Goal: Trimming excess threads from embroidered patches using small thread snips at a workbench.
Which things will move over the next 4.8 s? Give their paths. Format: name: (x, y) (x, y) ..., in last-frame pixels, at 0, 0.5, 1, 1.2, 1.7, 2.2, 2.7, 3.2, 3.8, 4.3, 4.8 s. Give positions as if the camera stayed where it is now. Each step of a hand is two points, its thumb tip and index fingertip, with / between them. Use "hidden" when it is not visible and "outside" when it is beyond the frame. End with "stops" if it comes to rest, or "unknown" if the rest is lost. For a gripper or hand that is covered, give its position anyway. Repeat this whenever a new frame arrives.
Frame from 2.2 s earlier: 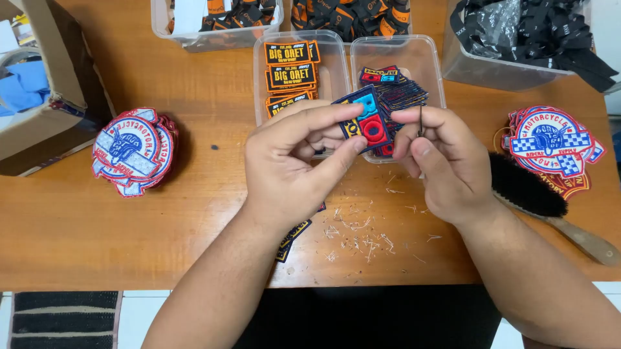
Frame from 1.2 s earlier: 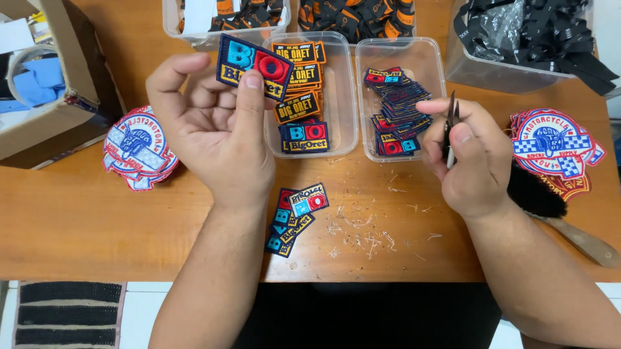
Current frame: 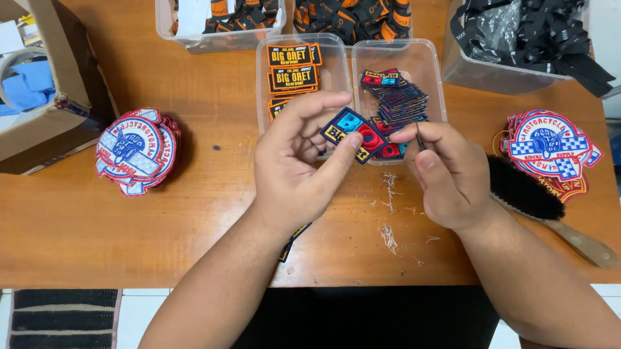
small black thread snips: (420, 141) (430, 128) (430, 124) (429, 135) (440, 154) (460, 159) (467, 156) (460, 155) (421, 163) stops
navy BO BigOret patch with white backing: (354, 135) (352, 137) (382, 122) (370, 132) (385, 147) (403, 156) (406, 154) (398, 159) (386, 136) (389, 137) (391, 139)
left hand: (358, 137)/(348, 100) (358, 137)/(347, 104) (385, 117)/(380, 85) (378, 125)/(359, 94) (387, 139)/(380, 127) (377, 137)/(394, 126) (381, 140)/(396, 130) (408, 173)/(410, 158) (393, 158)/(392, 126) (396, 161)/(396, 126) (397, 165)/(399, 130)
right hand: (425, 151)/(399, 138) (436, 138)/(409, 131) (436, 137)/(414, 134) (434, 147)/(411, 142) (417, 160)/(413, 153) (429, 160)/(434, 164) (438, 153)/(435, 155) (430, 155)/(424, 143) (410, 175)/(411, 150) stops

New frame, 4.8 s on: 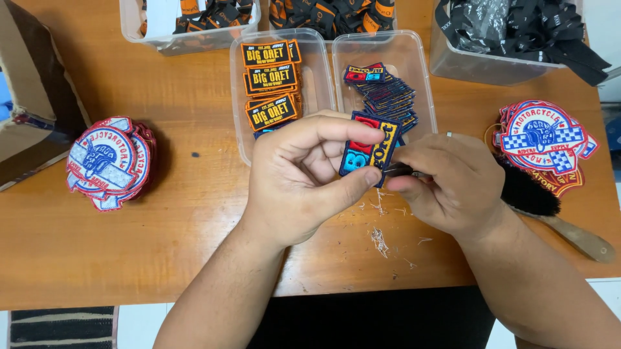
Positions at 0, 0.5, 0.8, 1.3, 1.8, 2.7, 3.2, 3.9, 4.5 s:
small black thread snips: (403, 171) (421, 166) (423, 159) (419, 158) (442, 153) (432, 161) (429, 155) (420, 154) (419, 156)
navy BO BigOret patch with white backing: (370, 147) (361, 156) (363, 162) (364, 165) (369, 170) (356, 139) (359, 131) (347, 124) (352, 128)
left hand: (378, 175)/(377, 137) (376, 168)/(367, 153) (384, 175)/(376, 154) (386, 178)/(380, 157) (371, 159)/(373, 173) (355, 155)/(341, 146) (375, 151)/(339, 85) (357, 141)/(332, 96) (333, 141)/(356, 127)
right hand: (390, 184)/(398, 157) (413, 174)/(402, 150) (410, 171)/(408, 141) (407, 168)/(408, 142) (429, 161)/(419, 130) (407, 172)/(415, 134) (402, 157)/(417, 131) (396, 154)/(410, 125) (398, 157)/(416, 129)

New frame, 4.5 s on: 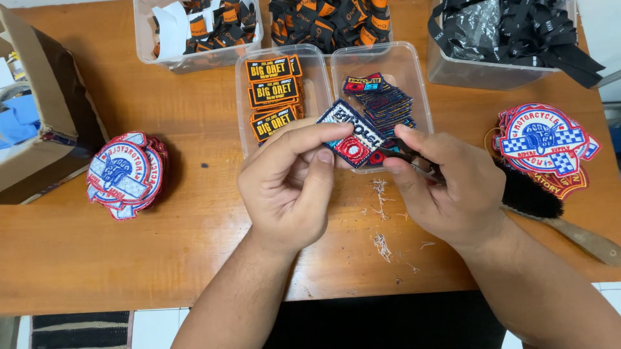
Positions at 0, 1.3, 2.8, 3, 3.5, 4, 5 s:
small black thread snips: (411, 159) (438, 174) (404, 146) (403, 147) (418, 184) (409, 186) (426, 173)
navy BO BigOret patch with white backing: (349, 134) (359, 148) (378, 141) stops
navy BO BigOret patch with yellowish backing: hidden hidden (317, 217) (317, 215) (339, 178) (352, 187) (355, 175)
left hand: (325, 146)/(345, 132) (345, 157)/(344, 121) (316, 234)/(331, 200) (316, 228)/(330, 198) (344, 177)/(337, 186) (344, 187)/(335, 198) (355, 199)/(345, 175)
right hand: (392, 160)/(408, 133) (387, 176)/(405, 143) (398, 144)/(388, 125) (395, 144)/(389, 127) (377, 194)/(373, 169) (370, 188)/(381, 193) (381, 181)/(384, 162)

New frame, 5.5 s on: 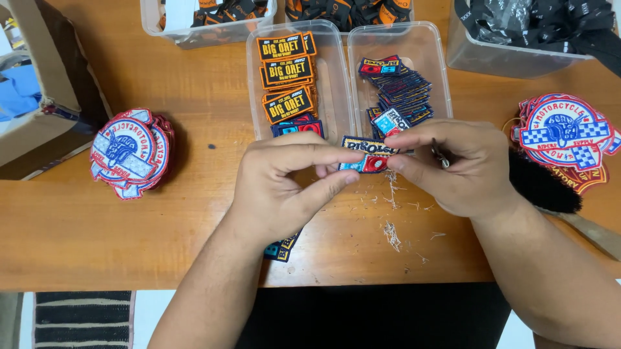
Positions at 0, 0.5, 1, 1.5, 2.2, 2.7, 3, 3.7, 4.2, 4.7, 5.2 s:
small black thread snips: (440, 155) (442, 153) (439, 163) (437, 175) (434, 172) (442, 154) (410, 163) (395, 164) stops
navy BO BigOret patch with yellowish backing: (367, 155) (369, 153) (367, 166) (357, 163) (363, 162) (350, 158) (341, 158) (349, 164) stops
left hand: (358, 175)/(359, 154) (351, 176)/(367, 151) (368, 185)/(366, 129) (355, 179)/(345, 152) (360, 179)/(352, 155) (353, 172)/(333, 125) (348, 169)/(357, 141) (350, 169)/(364, 166) (354, 173)/(365, 164) (353, 173)/(364, 166) (352, 170)/(366, 160)
right hand: (391, 159)/(393, 142) (392, 155)/(394, 139) (390, 168)/(389, 150) (392, 176)/(387, 165) (379, 189)/(390, 161) (442, 168)/(409, 131) (389, 178)/(386, 142) (382, 177)/(387, 144) (384, 175)/(387, 147) (383, 173)/(390, 152) (389, 171)/(389, 148)

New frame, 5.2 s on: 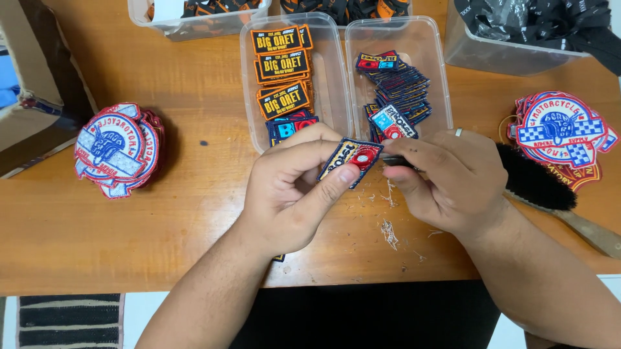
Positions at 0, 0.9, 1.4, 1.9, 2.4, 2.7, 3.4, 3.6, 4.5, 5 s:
small black thread snips: (396, 161) (391, 161) (427, 163) (426, 171) (440, 147) (426, 148) (442, 142) (442, 141) (448, 147) (448, 147)
navy BO BigOret patch with yellowish backing: (350, 163) (351, 165) (341, 174) (358, 183) (388, 182) (362, 145) (372, 148) (372, 153) (371, 150) (373, 155)
left hand: (354, 168)/(367, 158) (354, 172)/(365, 164) (345, 175)/(341, 183) (355, 176)/(357, 191) (378, 196)/(388, 190) (369, 168)/(359, 141) (360, 160)/(357, 146) (364, 164)/(361, 151) (361, 162)/(358, 149) (360, 165)/(342, 132)
right hand: (390, 168)/(390, 145) (380, 170)/(388, 148) (391, 177)/(398, 145) (381, 180)/(385, 137) (394, 153)/(411, 125) (391, 153)/(399, 102) (400, 151)/(409, 103) (397, 153)/(410, 102) (395, 158)/(420, 103) (395, 159)/(418, 109)

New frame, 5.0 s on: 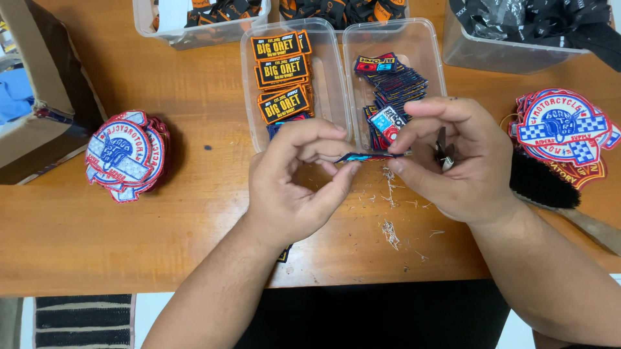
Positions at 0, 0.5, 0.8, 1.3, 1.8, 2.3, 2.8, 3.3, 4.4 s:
small black thread snips: (442, 148) (447, 160) (445, 162) (431, 166) (425, 165) (420, 155) (418, 160) (425, 180) (420, 166)
navy BO BigOret patch with yellowish backing: (369, 157) (369, 165) (369, 166) (362, 169) (363, 167) (369, 175) (368, 178) (349, 184) (356, 159)
left hand: (356, 167)/(337, 135) (344, 168)/(350, 167) (344, 170)/(350, 169) (342, 168)/(356, 169) (349, 165)/(364, 159) (348, 165)/(369, 140) (350, 167)/(369, 138) (340, 178)/(352, 185) (367, 175)/(367, 151)
right hand: (391, 161)/(412, 111) (391, 173)/(417, 123) (390, 177)/(414, 127) (381, 179)/(392, 136) (379, 177)/(388, 125) (385, 173)/(377, 126) (387, 172)/(376, 117) (381, 197)/(380, 165) (377, 174)/(384, 133)

